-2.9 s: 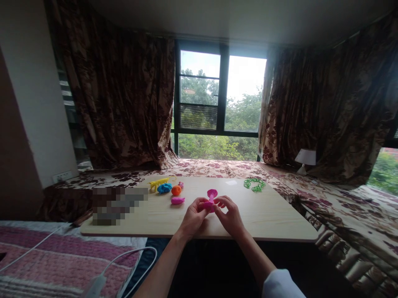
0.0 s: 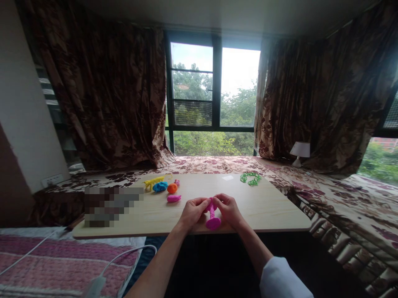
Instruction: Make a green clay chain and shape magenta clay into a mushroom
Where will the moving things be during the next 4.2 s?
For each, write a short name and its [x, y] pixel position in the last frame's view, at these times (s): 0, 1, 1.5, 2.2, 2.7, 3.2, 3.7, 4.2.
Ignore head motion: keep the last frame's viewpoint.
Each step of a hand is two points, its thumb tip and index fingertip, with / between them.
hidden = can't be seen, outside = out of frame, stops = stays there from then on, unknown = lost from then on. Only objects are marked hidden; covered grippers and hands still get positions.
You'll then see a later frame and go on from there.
magenta clay mushroom: [213, 215] [201, 197] [208, 202] stops
left hand: [211, 201]/[213, 202] [195, 193]/[193, 195] [201, 204]/[199, 200] [203, 206]/[205, 202] stops
right hand: [214, 199]/[212, 202] [213, 199]/[212, 192] [214, 205]/[212, 193] [207, 205]/[205, 202] [208, 206]/[206, 199] [208, 206]/[207, 200] stops

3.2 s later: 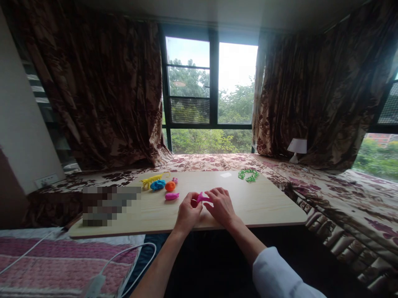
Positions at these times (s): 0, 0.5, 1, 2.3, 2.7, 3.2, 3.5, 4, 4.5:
right hand: [206, 203]/[205, 197] [206, 201]/[204, 197] [206, 200]/[204, 200] [207, 200]/[205, 199] [207, 201]/[205, 197] [208, 198]/[206, 197] [208, 199]/[206, 196] [208, 198]/[206, 198] [203, 204]/[201, 205]

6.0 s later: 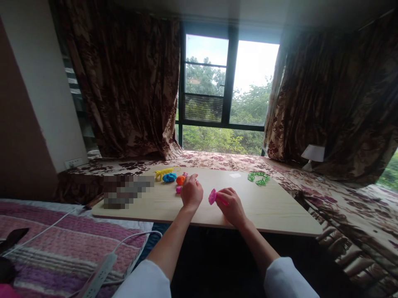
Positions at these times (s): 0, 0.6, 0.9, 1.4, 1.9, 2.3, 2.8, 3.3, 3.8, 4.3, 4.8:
magenta clay mushroom: [216, 197] [214, 198] [212, 197] [215, 196] [215, 196] [212, 195] [219, 193] [220, 203] [220, 204] [218, 202] [221, 204]
left hand: [199, 182]/[201, 176] [204, 184]/[206, 184] [212, 194]/[212, 193] [208, 197]/[213, 187] [212, 202]/[216, 196] [209, 183]/[212, 183] [221, 191]/[222, 195] [226, 198]/[226, 204] [224, 198]/[226, 205] [219, 195]/[225, 199] [222, 197]/[230, 202]
right hand: [217, 198]/[213, 198] [217, 199]/[214, 198] [217, 201]/[215, 189] [221, 203]/[220, 195] [223, 202]/[220, 189] [230, 200]/[226, 185] [229, 194]/[229, 186] [228, 193]/[225, 190] [228, 194]/[223, 192] [232, 191]/[224, 189] [233, 190]/[225, 191]

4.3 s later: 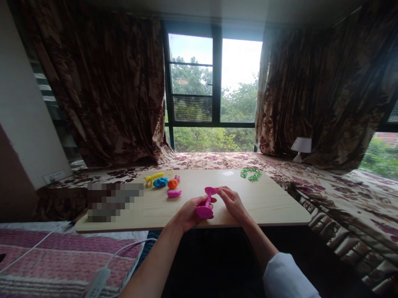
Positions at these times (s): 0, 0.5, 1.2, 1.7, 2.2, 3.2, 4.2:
magenta clay mushroom: [208, 203] [211, 205] [212, 207] [211, 205] [212, 207] stops
left hand: [208, 196]/[215, 199] [212, 198]/[220, 202] [214, 198]/[222, 204] [212, 195]/[219, 201] [215, 198]/[219, 202] [216, 198]/[218, 201] [219, 199]/[219, 201]

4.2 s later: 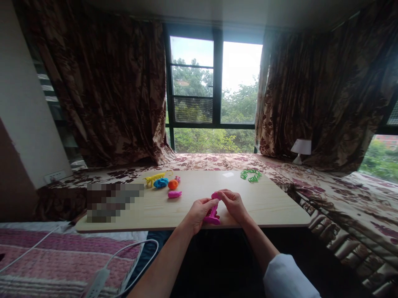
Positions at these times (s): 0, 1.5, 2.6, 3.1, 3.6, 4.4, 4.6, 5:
magenta clay mushroom: [214, 209] [216, 207] [211, 169] [212, 171] [212, 171] [208, 173] [209, 174] [213, 173]
left hand: [219, 200]/[219, 202] [217, 198]/[218, 200] [215, 165]/[217, 167] [214, 170]/[217, 175] [213, 169]/[217, 174] [212, 166]/[213, 171] [212, 166]/[215, 172] [216, 166]/[219, 172]
right hand: [221, 192]/[214, 194] [221, 192]/[215, 196] [218, 156]/[214, 158] [216, 168]/[212, 162] [217, 169]/[213, 164] [211, 165]/[208, 165] [212, 166]/[209, 166] [216, 165]/[212, 165]

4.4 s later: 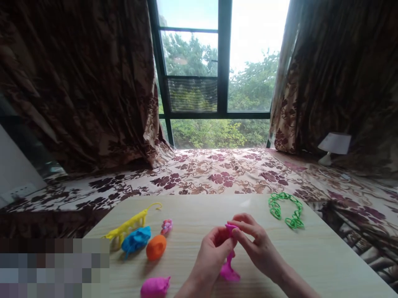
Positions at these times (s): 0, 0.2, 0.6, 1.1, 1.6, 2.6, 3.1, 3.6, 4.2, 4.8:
magenta clay mushroom: [230, 254] [233, 258] [241, 254] [237, 261] [235, 262] [235, 256] [237, 258] [239, 261] [246, 260] [239, 251]
left hand: [237, 234]/[237, 235] [238, 235]/[243, 243] [248, 234]/[251, 242] [242, 237]/[246, 257] [242, 239]/[246, 253] [239, 235]/[243, 247] [241, 239]/[241, 243] [242, 241]/[242, 247] [245, 244]/[242, 248] [235, 233]/[236, 236]
right hand: [236, 232]/[227, 227] [238, 233]/[229, 227] [246, 229]/[237, 225] [240, 234]/[231, 231] [241, 232]/[232, 231] [244, 229]/[235, 225] [242, 236]/[236, 226] [242, 234]/[236, 226] [243, 233]/[238, 234] [246, 229]/[241, 225]

